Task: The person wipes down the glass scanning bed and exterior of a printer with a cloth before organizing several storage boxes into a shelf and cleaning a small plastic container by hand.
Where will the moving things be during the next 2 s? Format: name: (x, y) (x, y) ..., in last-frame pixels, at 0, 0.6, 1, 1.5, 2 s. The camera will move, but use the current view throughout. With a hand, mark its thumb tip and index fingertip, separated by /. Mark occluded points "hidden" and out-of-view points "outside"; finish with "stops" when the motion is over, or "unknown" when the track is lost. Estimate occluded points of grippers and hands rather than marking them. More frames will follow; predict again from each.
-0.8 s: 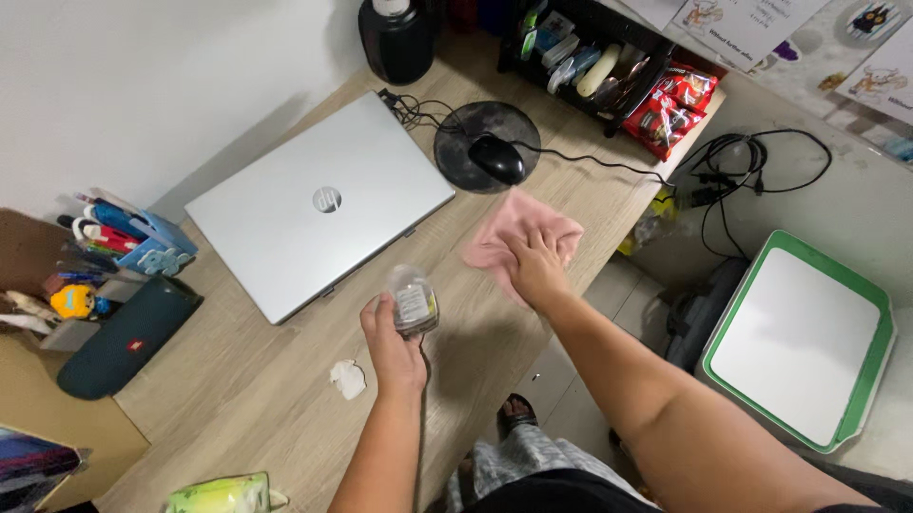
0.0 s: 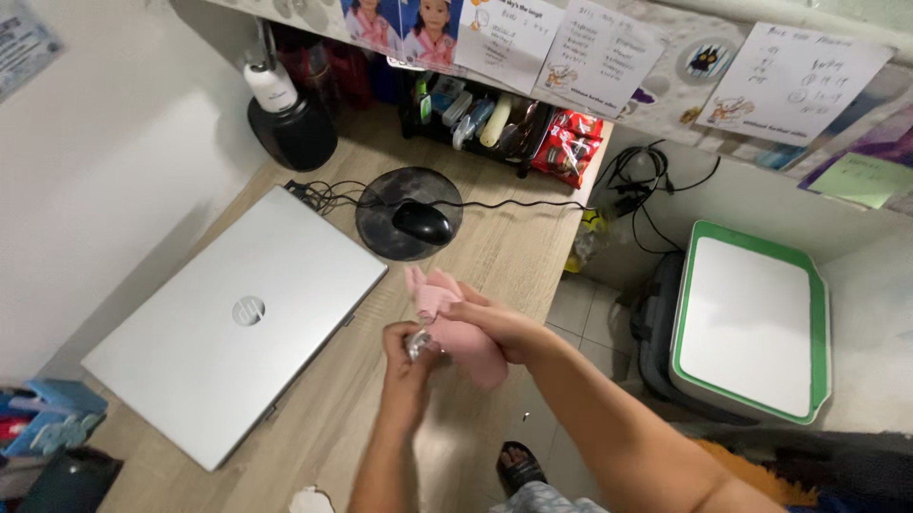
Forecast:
pink cloth: (456, 328) (459, 245) (456, 269) (457, 261) (467, 289)
small clear plastic container: (421, 343) (439, 279) (444, 287) (440, 296) (426, 215)
left hand: (432, 342)/(419, 328) (430, 265)/(414, 258) (459, 297)/(396, 237) (443, 286)/(386, 233) (402, 193)/(400, 194)
right hand: (451, 299)/(439, 278) (475, 243)/(456, 238) (458, 242)/(436, 241) (453, 266)/(451, 256) (432, 243)/(432, 183)

